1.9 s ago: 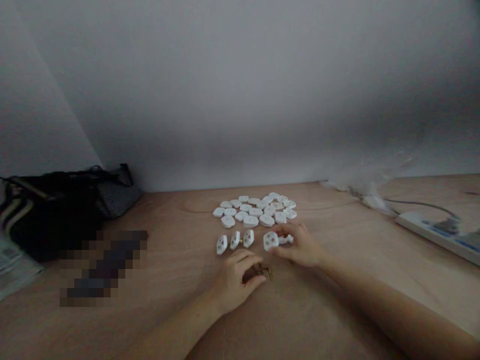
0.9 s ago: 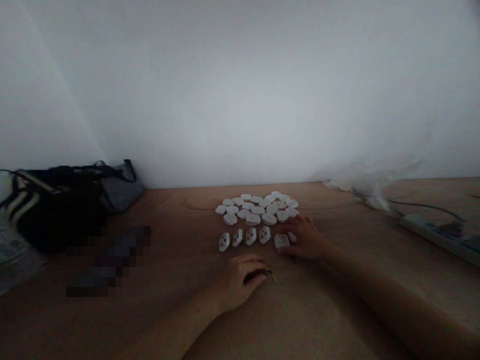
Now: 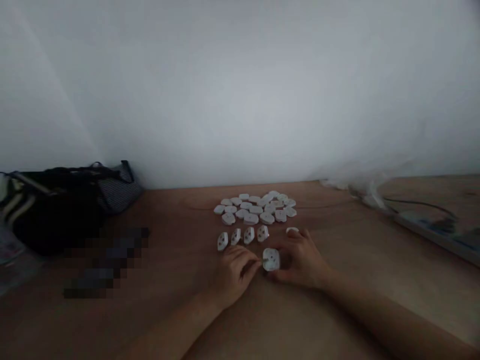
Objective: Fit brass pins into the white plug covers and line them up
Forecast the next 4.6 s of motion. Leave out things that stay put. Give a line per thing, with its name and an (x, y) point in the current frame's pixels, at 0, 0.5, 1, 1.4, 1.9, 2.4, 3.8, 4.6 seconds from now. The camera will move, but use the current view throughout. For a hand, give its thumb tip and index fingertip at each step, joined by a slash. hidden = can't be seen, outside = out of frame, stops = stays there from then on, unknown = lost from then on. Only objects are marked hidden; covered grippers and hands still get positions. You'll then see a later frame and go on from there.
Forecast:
white plug cover: (271, 260) (270, 260) (269, 262) (272, 261) (271, 262) (270, 267) (259, 253) (263, 260)
left hand: (260, 261)/(258, 265) (262, 262)/(260, 265) (260, 264)/(265, 257) (257, 270)/(256, 268) (255, 257)/(258, 257) (261, 263)/(267, 262) (256, 265)/(257, 243) (258, 273)/(261, 249)
right hand: (272, 276)/(269, 252) (270, 274)/(268, 254) (269, 281)/(263, 253) (273, 278)/(268, 254) (272, 282)/(266, 254) (270, 286)/(262, 258) (272, 283)/(270, 258) (273, 266)/(271, 269)

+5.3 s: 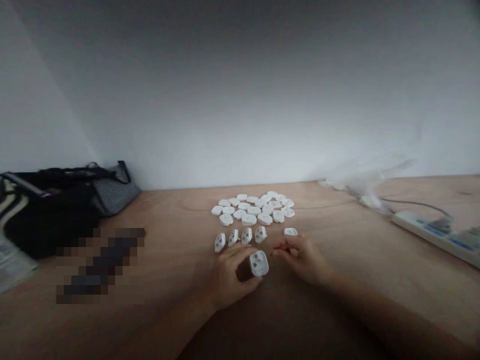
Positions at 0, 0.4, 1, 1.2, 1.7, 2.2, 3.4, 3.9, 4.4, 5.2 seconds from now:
white plug cover: (259, 263) (260, 264) (260, 267) (262, 264) (267, 266) (271, 234) stops
white plug cover: (290, 232) (290, 232) (290, 232) (290, 232) (290, 232) hidden (273, 259) (271, 259) (268, 264) (266, 266)
brass pin: (272, 251) (267, 262) hidden hidden hidden hidden hidden hidden hidden hidden
left hand: (256, 276)/(259, 252) (261, 279)/(261, 252) (266, 282)/(264, 255) (265, 279)/(263, 252) (267, 284)/(263, 253) (263, 280)/(269, 261) (253, 267)/(266, 259) (253, 267)/(261, 264) (255, 264)/(254, 270) (257, 261)/(260, 263)
right hand: (275, 250)/(272, 252) (271, 261)/(273, 265) (266, 268)/(265, 268) (267, 286)/(261, 248) (269, 285)/(266, 258) (271, 240)/(271, 226) (278, 271)/(271, 250) (273, 275)/(269, 253) (269, 281)/(266, 258) (266, 284)/(263, 261)

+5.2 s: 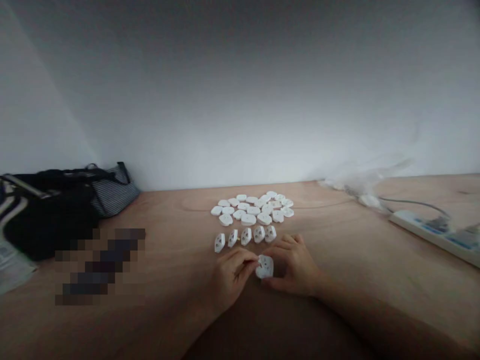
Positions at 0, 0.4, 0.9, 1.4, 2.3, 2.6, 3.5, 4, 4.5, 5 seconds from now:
white plug cover: (265, 266) (266, 267) (264, 266) (275, 252) (267, 266) (266, 268) (266, 265) (264, 270) stops
left hand: (256, 261)/(259, 264) (261, 265)/(260, 265) (259, 261)/(261, 258) (262, 279)/(259, 274) (254, 261)/(259, 260) (257, 264)/(263, 265) (263, 279)/(264, 253) (268, 292)/(264, 257) (264, 282)/(261, 253) (265, 288)/(263, 255)
right hand: (265, 284)/(262, 261) (264, 284)/(262, 261) (263, 282)/(260, 256) (278, 264)/(274, 242) (272, 280)/(263, 257) (270, 284)/(261, 259) (269, 278)/(272, 233) (266, 290)/(267, 238) (276, 292)/(274, 281) (281, 254)/(271, 251)

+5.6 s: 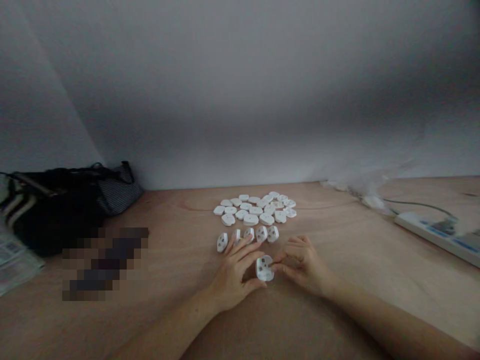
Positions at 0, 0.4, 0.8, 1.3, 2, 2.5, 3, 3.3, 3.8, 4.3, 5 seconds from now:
white plug cover: (222, 242) (222, 242) (222, 242) (222, 242) (222, 242) (222, 242) (222, 242) (223, 242) (245, 252) (266, 262) (222, 245)
white plug cover: (265, 268) (263, 268) (265, 264) (280, 243) (284, 231) stops
left hand: (268, 286)/(267, 256) (269, 286)/(266, 258) (269, 282)/(266, 253) (270, 286)/(266, 257) (265, 300)/(274, 270) (264, 296)/(270, 265) (252, 273)/(257, 259) (227, 249)/(231, 229) (250, 262)/(244, 241) (271, 278)/(261, 259) (230, 254)/(230, 234)
right hand: (272, 267)/(276, 266) (269, 270)/(273, 271) (271, 289)/(265, 247) (281, 255)/(278, 236) (290, 236)/(292, 221) (280, 294)/(265, 260) (280, 296)/(264, 260) (280, 296)/(265, 261) (279, 289)/(267, 261) (280, 284)/(265, 253) (280, 286)/(268, 266)

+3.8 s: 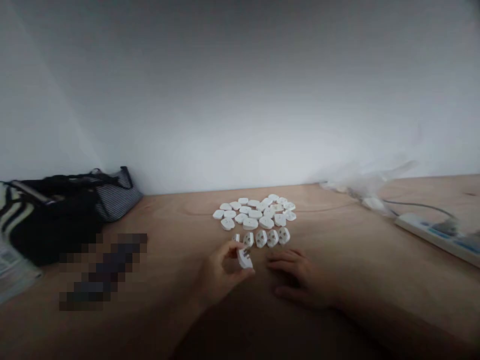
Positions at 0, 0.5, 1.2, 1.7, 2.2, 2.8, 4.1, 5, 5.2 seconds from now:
white plug cover: (245, 259) (266, 269) (221, 252) stops
white plug cover: (236, 238) (236, 238) (236, 238) (236, 242) (271, 264) (276, 264) (237, 246) stops
white plug cover: (248, 240) (248, 240) (248, 240) (248, 240) (248, 240) (248, 240) (250, 238) (244, 273) (243, 270)
left hand: (250, 268)/(243, 247) (272, 285)/(261, 265) (230, 260)/(230, 239) (238, 253)/(243, 229) (274, 276)/(271, 258) (280, 278)/(272, 254) (254, 250)/(259, 229) (246, 286)/(246, 269) (245, 284)/(244, 264)
right hand: (280, 297)/(268, 267) (281, 291)/(265, 259) (281, 293)/(268, 273) (283, 292)/(271, 277) (291, 274)/(282, 266) (291, 277)/(274, 262) stops

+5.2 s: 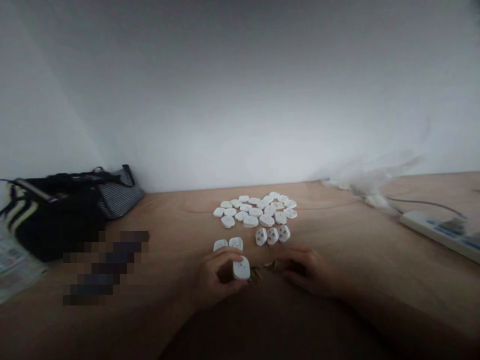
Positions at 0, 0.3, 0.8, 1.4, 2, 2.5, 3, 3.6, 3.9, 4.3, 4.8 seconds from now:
white plug cover: (241, 268) (233, 252) (251, 238) (249, 243) stops
white plug cover: (261, 237) (261, 237) (261, 237) (261, 237) (260, 234) (284, 256) (284, 260) (286, 261) (286, 248) (264, 237) (262, 240)
left hand: (244, 282)/(243, 261) (238, 263)/(235, 239) (252, 250)/(256, 219) (239, 257)/(240, 233) unknown
right hand: (289, 275)/(275, 262) (289, 275)/(275, 263) (291, 275)/(275, 262) (281, 251)/(274, 241) (261, 244)/(256, 226) (288, 269)/(275, 248) (291, 275)/(278, 248) (291, 276)/(283, 250) (286, 263)/(281, 241) (263, 247)/(262, 231) (272, 247)/(270, 229)

